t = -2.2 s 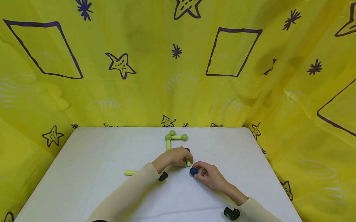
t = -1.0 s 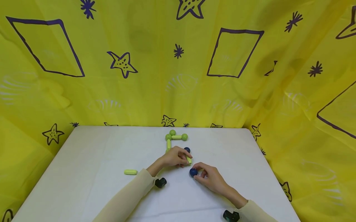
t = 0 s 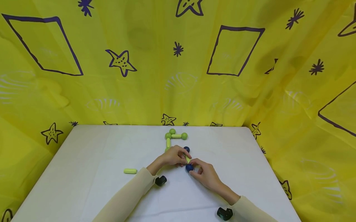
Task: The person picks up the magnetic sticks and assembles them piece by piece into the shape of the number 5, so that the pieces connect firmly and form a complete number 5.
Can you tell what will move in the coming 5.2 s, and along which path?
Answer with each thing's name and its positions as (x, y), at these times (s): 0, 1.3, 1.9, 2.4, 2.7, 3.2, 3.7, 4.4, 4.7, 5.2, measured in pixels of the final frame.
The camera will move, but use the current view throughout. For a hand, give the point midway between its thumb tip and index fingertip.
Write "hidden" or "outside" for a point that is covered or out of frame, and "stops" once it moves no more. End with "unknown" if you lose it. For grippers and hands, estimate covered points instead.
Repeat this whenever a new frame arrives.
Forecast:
light green magnetic stick: (130, 171) (130, 171) (130, 171) (130, 171) (130, 171) (130, 171) (131, 171) (131, 171) (135, 171) (151, 168)
left hand: (191, 162) (174, 154) (147, 159) (136, 170) (135, 172) (134, 173) (135, 173) (135, 173) (138, 173) (154, 170)

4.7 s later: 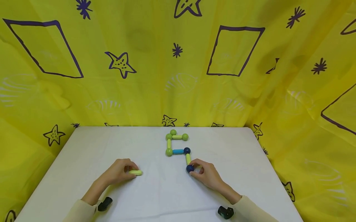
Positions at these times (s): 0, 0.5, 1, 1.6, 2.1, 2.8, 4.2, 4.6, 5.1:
light green magnetic stick: (136, 173) (151, 169) (168, 169) (179, 169) stops
left hand: (139, 174) (154, 172) (172, 171) (183, 171) (184, 171) (181, 158) (178, 131) stops

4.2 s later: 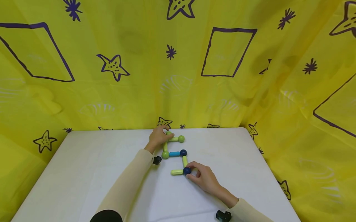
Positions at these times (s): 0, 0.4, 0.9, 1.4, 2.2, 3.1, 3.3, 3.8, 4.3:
green magnetic ball: (169, 133) (169, 134) (170, 131) (169, 137) (162, 167) (163, 173) (165, 174) (167, 172) (165, 167)
left hand: (174, 133) (173, 134) (173, 131) (172, 138) (165, 168) (166, 175) (168, 175) (169, 173) (168, 168)

